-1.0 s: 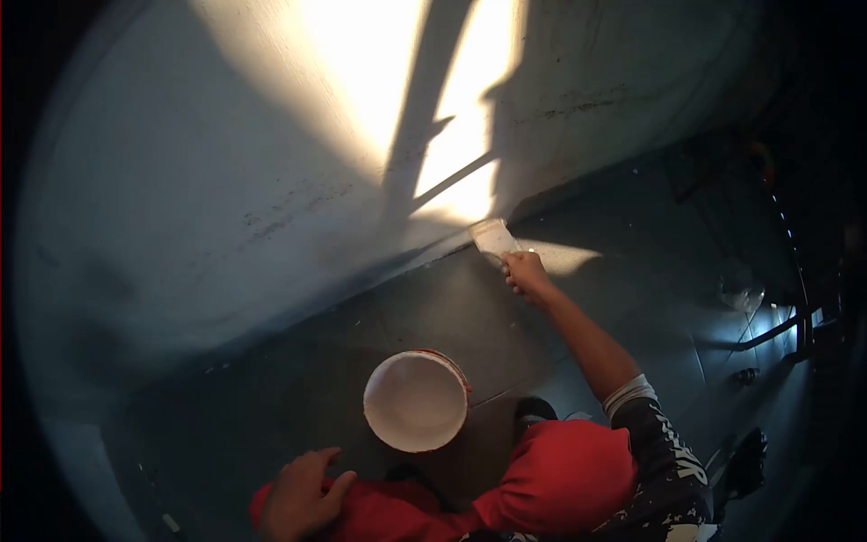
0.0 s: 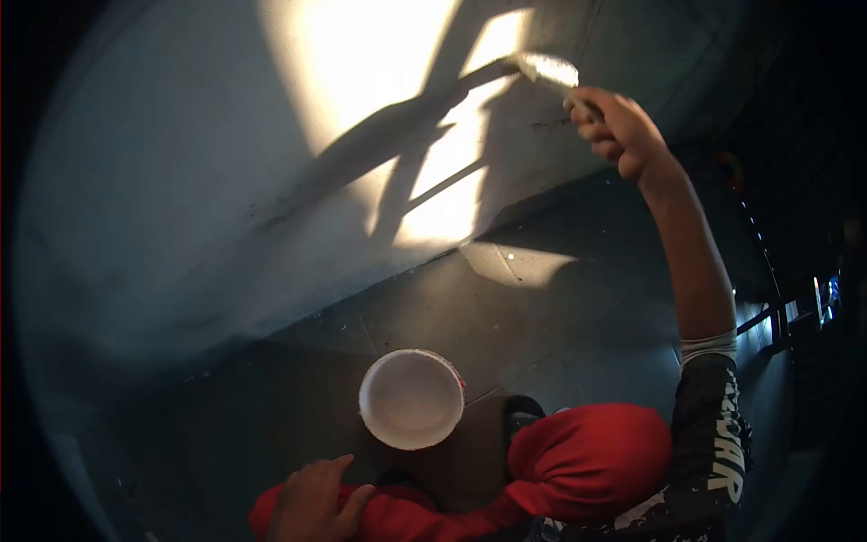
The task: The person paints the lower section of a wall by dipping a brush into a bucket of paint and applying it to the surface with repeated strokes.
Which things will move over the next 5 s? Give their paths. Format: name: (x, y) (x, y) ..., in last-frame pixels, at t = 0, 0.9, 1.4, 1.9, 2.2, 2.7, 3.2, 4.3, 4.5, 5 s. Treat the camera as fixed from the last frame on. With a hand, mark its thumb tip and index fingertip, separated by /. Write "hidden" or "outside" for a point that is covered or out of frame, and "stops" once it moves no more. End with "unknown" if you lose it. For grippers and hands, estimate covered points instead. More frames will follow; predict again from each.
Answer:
wide paintbrush coated in white paint: (555, 77) (571, 71) (503, 263) (501, 253) (490, 245) (490, 243) (495, 256) (524, 181) (557, 118) (510, 233)
left hand: (367, 490)/(349, 459) (391, 457)/(371, 431) (388, 457)/(366, 431) (374, 450)/(359, 426) (371, 443)/(356, 421) stops
right hand: (575, 92)/(569, 107) (578, 101)/(567, 115) (507, 262)/(510, 271) (505, 258)/(507, 267) (496, 252)/(499, 260) (497, 249)/(497, 259) (503, 266)/(511, 265) (536, 196)/(537, 192) (575, 147)/(575, 140) (524, 242)/(527, 240)

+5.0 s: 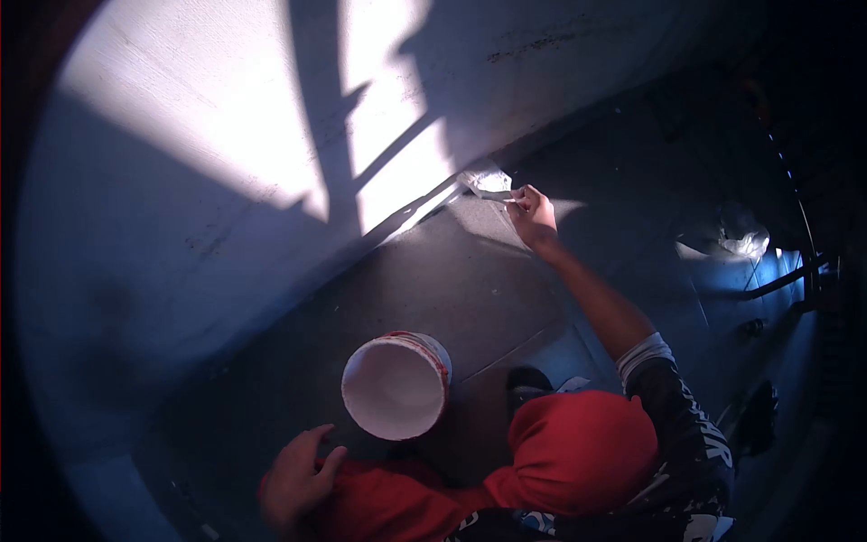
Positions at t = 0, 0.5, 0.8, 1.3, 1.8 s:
wide paintbrush coated in white paint: (493, 187) (532, 59) (513, 130) (536, 67) (500, 207)
right hand: (511, 197)/(515, 193) (556, 95)/(554, 83) (526, 154)/(529, 151) (555, 97)/(552, 87) (517, 214)/(521, 202)

